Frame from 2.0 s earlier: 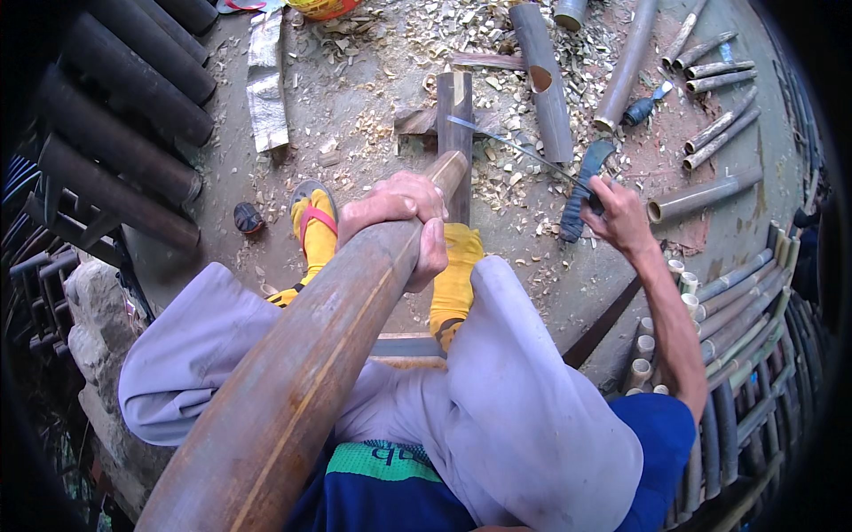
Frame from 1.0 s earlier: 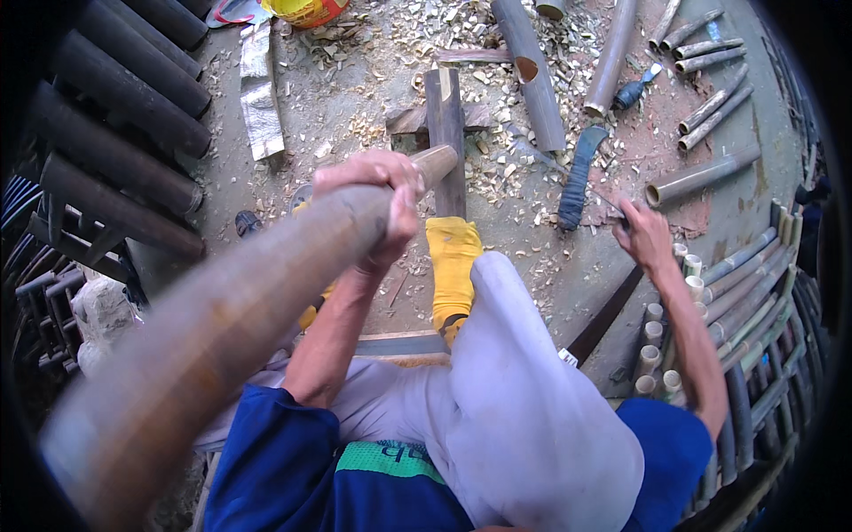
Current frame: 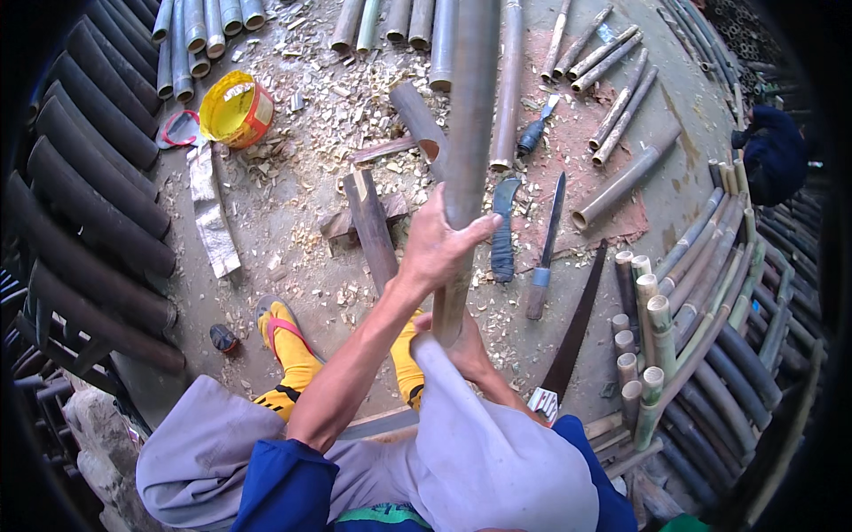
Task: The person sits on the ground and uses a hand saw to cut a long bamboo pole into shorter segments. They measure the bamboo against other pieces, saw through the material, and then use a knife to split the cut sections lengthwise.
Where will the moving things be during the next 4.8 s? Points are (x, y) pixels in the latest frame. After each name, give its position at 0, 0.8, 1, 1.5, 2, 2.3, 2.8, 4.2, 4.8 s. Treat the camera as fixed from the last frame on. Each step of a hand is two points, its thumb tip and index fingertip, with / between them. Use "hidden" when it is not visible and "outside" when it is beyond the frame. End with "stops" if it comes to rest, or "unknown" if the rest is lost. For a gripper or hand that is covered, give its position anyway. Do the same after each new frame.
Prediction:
long bamboo pole: (466, 153) (480, 78) stops
short bamboo tube with a round hole: (423, 130) (433, 151) (432, 151) (422, 167) (425, 180) (427, 192) stops
left hand: (495, 221)/(467, 195) (388, 277)/(380, 261) (386, 281)/(380, 266) (384, 280)/(379, 267) (385, 281)/(378, 267) (395, 276)/(371, 261) (398, 271)/(373, 259) (344, 231)/(353, 203) (348, 229)/(356, 198)
right hand: (425, 334)/(440, 292) (457, 215)/(482, 190) (446, 217)/(466, 201) (434, 232)/(448, 222) (432, 248)/(453, 236) (431, 258)/(453, 250) (432, 254)/(452, 246) (437, 259)/(452, 252) (387, 276)/(412, 241)

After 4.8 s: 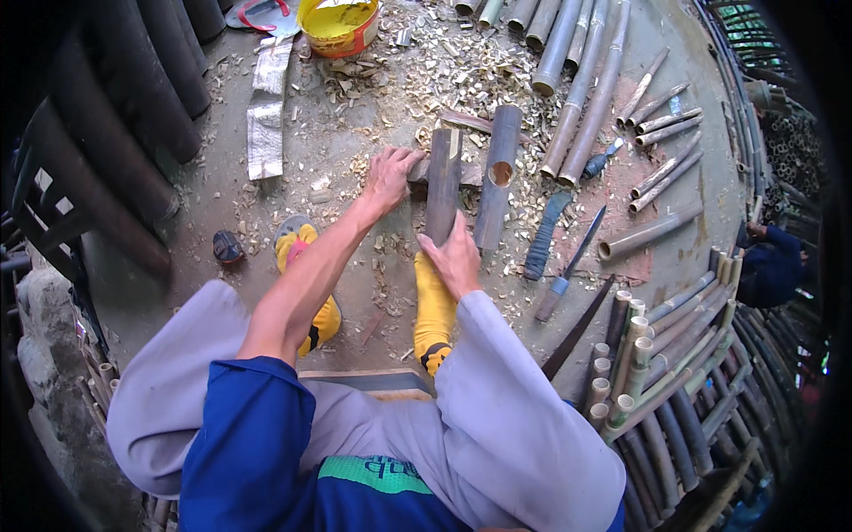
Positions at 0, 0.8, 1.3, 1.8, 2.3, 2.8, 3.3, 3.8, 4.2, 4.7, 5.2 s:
short bamboo tube with a round hole: (499, 177) (499, 177) (499, 177) (499, 177) (499, 177) (499, 177) (499, 177) (499, 177) (514, 174) (558, 106) (558, 106)
short brown bamboo tube with a slotted end: (443, 188) (482, 194) (476, 193) (481, 197) (473, 197) (446, 187) (446, 186) (447, 192) (443, 192) (442, 190) (436, 186)
wooden support block: (431, 174) (431, 173) (428, 172) (428, 202) (429, 178) (432, 184) stops
left hand: (402, 178)/(423, 152) (411, 187)/(420, 155) (407, 186)/(416, 152) (407, 210)/(419, 182) (411, 192)/(422, 163) (409, 197)/(422, 168) (410, 196)/(421, 165) (434, 221)/(416, 199) (444, 237)/(424, 221) (442, 236)/(424, 221) (442, 139)/(426, 137)
right hand: (430, 237)/(463, 213) (450, 242)/(481, 225) (448, 240)/(479, 224) (450, 243)/(482, 226) (445, 243)/(475, 225) (429, 236)/(454, 221) (427, 235)/(456, 219) (487, 253)/(516, 238) (482, 228)/(500, 222) (537, 255)/(556, 239) (516, 380)/(540, 372)

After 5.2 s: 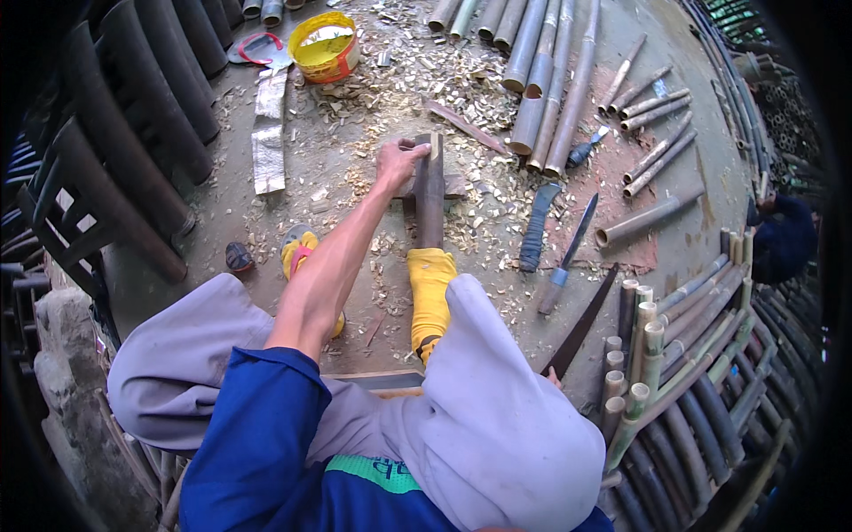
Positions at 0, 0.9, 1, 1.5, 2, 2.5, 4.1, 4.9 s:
long knife: (570, 254) (570, 254) (570, 254) (570, 254) (570, 254) (570, 254) (571, 255) (403, 144)
hand saw with a stars-and-stripes handle: (575, 338) (588, 358) (586, 358) (610, 401) (659, 368) (633, 266) (626, 260) (626, 260)
wooden club mallet: hidden (568, 408) (568, 408) (568, 408) (568, 408) (568, 408) (568, 408) (488, 306)
left hand: (428, 147)/(414, 148) (392, 211)/(391, 203) (395, 214)/(396, 208) (393, 222)/(394, 216) (395, 230)/(396, 224) (385, 227)/(386, 221) (499, 278)/(502, 264) (414, 206)/(404, 185)
right hand: (530, 380)/(554, 371) (507, 404)/(542, 394) (510, 403)/(542, 390) (557, 429)/(584, 414) (611, 407)/(631, 399) (622, 290)/(626, 284) (545, 299)/(571, 289) (501, 311)/(534, 282)

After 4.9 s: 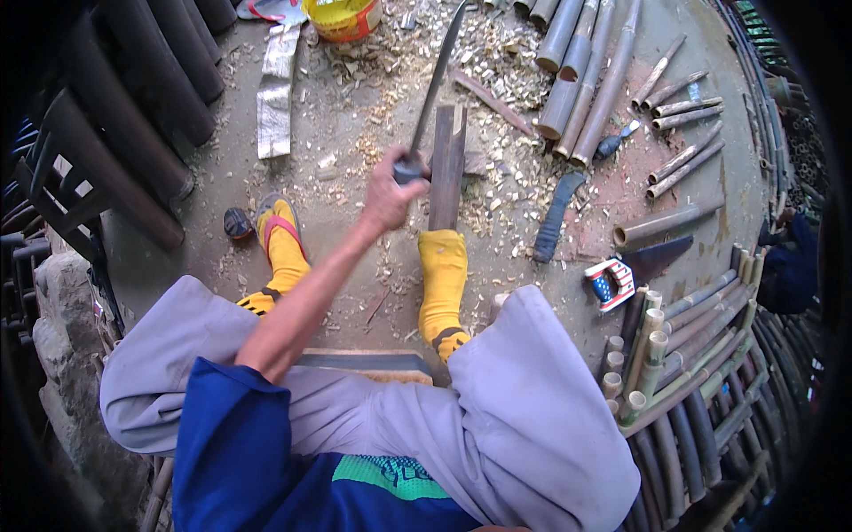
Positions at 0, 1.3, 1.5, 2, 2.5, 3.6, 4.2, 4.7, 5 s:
long knife: (426, 113) (377, 165) (377, 170) (383, 168) (376, 163) (391, 160) (378, 166) (377, 169) (374, 183)
wooden club mallet: (501, 306) (488, 184) (487, 186) (497, 143) (456, 30) (482, 307) (507, 277) (507, 268) (515, 249)
left hand: (430, 181)/(422, 157) (350, 167)/(349, 163) (349, 171)/(343, 169) (353, 169)/(346, 166) (355, 169)/(331, 170) (367, 163)/(341, 160) (343, 182)/(337, 162) (332, 184)/(332, 166) (323, 202)/(320, 190)
right hand: (508, 303)/(547, 276) (483, 242)/(528, 185) (484, 247)/(525, 188) (504, 218)/(548, 147) (496, 132)/(533, 46) (489, 303)/(536, 259) (489, 306)/(530, 263) stops

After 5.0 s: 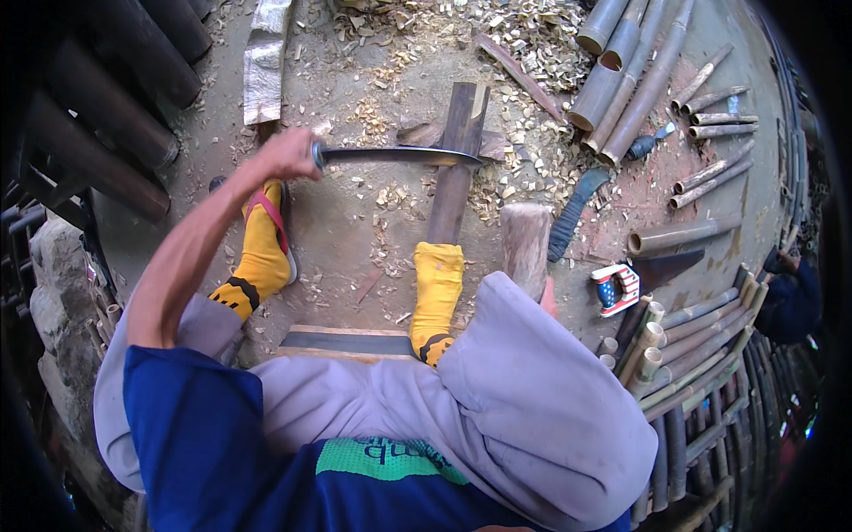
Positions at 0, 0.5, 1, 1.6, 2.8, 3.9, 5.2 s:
long knife: (373, 154) (378, 177) (370, 186) (370, 184) (373, 173) (368, 184) (379, 139)
wooden club mallet: (524, 253) (520, 243) (504, 242) (506, 239) (425, 340) (480, 230) (516, 208)
left hand: (315, 174)/(312, 159) (314, 172)/(315, 153) (314, 176)/(312, 166) (313, 172)/(312, 161) (313, 156)/(324, 143) (319, 190)/(323, 169) (319, 141)/(315, 127)
right hand: (488, 295)/(534, 255) (483, 288)/(529, 251) (479, 283)/(525, 246) (494, 282)/(532, 244) (471, 286)/(456, 266) (480, 284)/(507, 237) (497, 248)/(548, 195)

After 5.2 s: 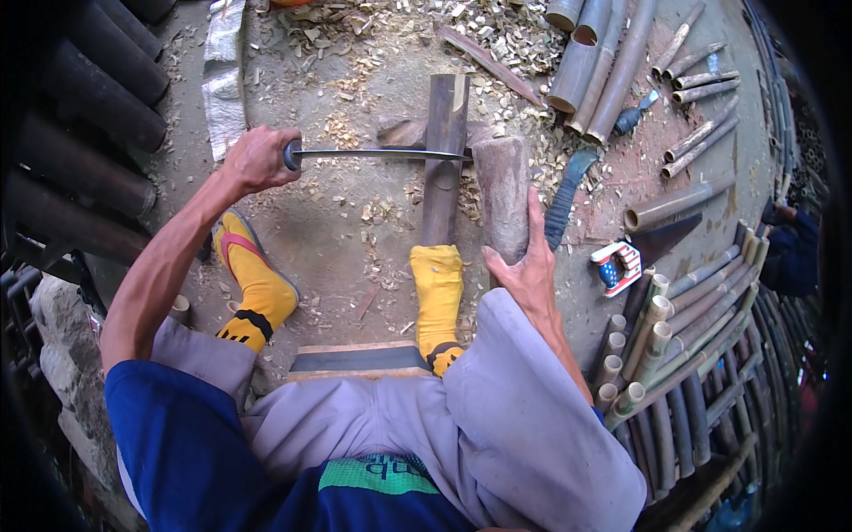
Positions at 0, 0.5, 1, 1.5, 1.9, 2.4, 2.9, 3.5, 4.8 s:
long knife: (353, 153) (354, 151) (352, 151) (353, 143) (357, 143) (357, 148) (356, 152) (377, 200) (357, 180)
wooden club mallet: (505, 206) (503, 206) (509, 206) (491, 138) (476, 156) (454, 152) (463, 161) (536, 229) (414, 277)
left hand: (293, 166)/(286, 152) (293, 164)/(286, 151) (290, 162)/(284, 152) (288, 158)/(286, 147) (295, 160)/(292, 148) (297, 162)/(295, 148) (294, 162)/(292, 150) (317, 191)/(319, 176) (292, 172)/(301, 158)
right hand: (490, 250)/(537, 188) (488, 249)/(535, 187) (498, 247)/(541, 181) (501, 190)/(515, 98) (492, 203)/(482, 123) (479, 189)/(469, 107) (486, 205)/(481, 123) (522, 257)/(565, 197) (470, 289)/(429, 282)

